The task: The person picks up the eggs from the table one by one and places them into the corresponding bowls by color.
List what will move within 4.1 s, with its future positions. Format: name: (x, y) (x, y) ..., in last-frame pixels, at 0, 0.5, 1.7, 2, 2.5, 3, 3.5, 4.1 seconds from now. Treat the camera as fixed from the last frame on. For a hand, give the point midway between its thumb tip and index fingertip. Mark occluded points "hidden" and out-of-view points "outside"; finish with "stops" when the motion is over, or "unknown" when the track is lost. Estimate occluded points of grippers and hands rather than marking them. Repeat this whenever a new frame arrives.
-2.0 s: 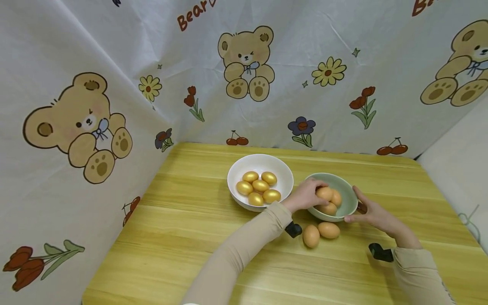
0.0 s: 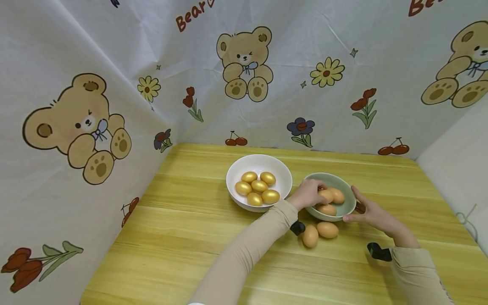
left hand: (333, 196) (332, 193) (318, 195) (314, 206) (315, 223) (317, 229) (317, 235) (317, 236)

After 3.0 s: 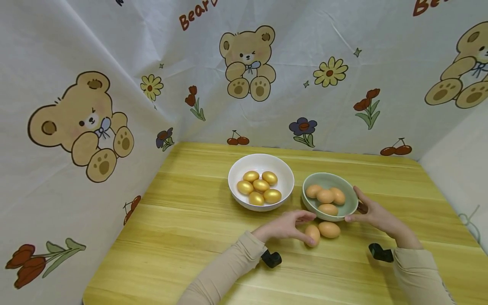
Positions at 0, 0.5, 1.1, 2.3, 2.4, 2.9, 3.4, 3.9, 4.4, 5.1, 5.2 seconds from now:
brown egg: (312, 236) (312, 236) (311, 236) (312, 226) (313, 225) (315, 218) (317, 205) (318, 199) stops
left hand: (319, 229) (319, 235) (319, 236) (320, 227) (321, 226) (323, 218) (324, 206) (326, 200) stops

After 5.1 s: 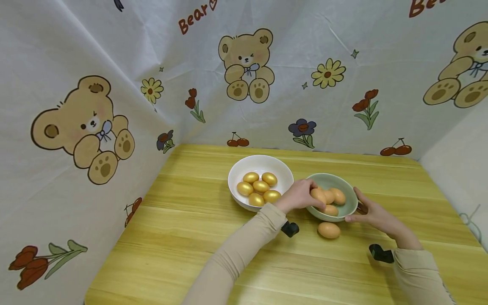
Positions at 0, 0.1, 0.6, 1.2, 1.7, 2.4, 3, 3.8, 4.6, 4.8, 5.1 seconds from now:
left hand: (326, 199) (326, 199) (326, 200) (327, 202) (327, 202) (326, 202) (327, 202) (327, 198) (323, 221) (323, 224) (325, 226)

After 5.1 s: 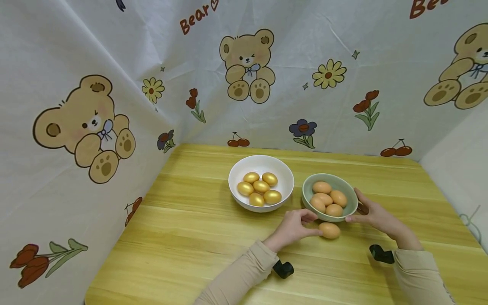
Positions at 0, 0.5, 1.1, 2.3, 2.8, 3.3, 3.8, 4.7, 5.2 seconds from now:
brown egg: (329, 230) (329, 230) (329, 230) (327, 233) (325, 238) (322, 237) (322, 209) (324, 187) (326, 188)
left hand: (325, 226) (326, 229) (330, 232) (330, 235) (328, 239) (326, 237) (325, 211) (328, 187) (330, 188)

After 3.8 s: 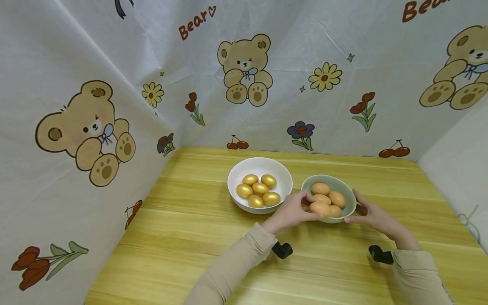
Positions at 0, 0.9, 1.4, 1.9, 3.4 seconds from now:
brown egg: (319, 209) (321, 188) (323, 189) (326, 192) (327, 190)
left hand: (323, 211) (326, 188) (328, 189) (331, 192) (330, 187)

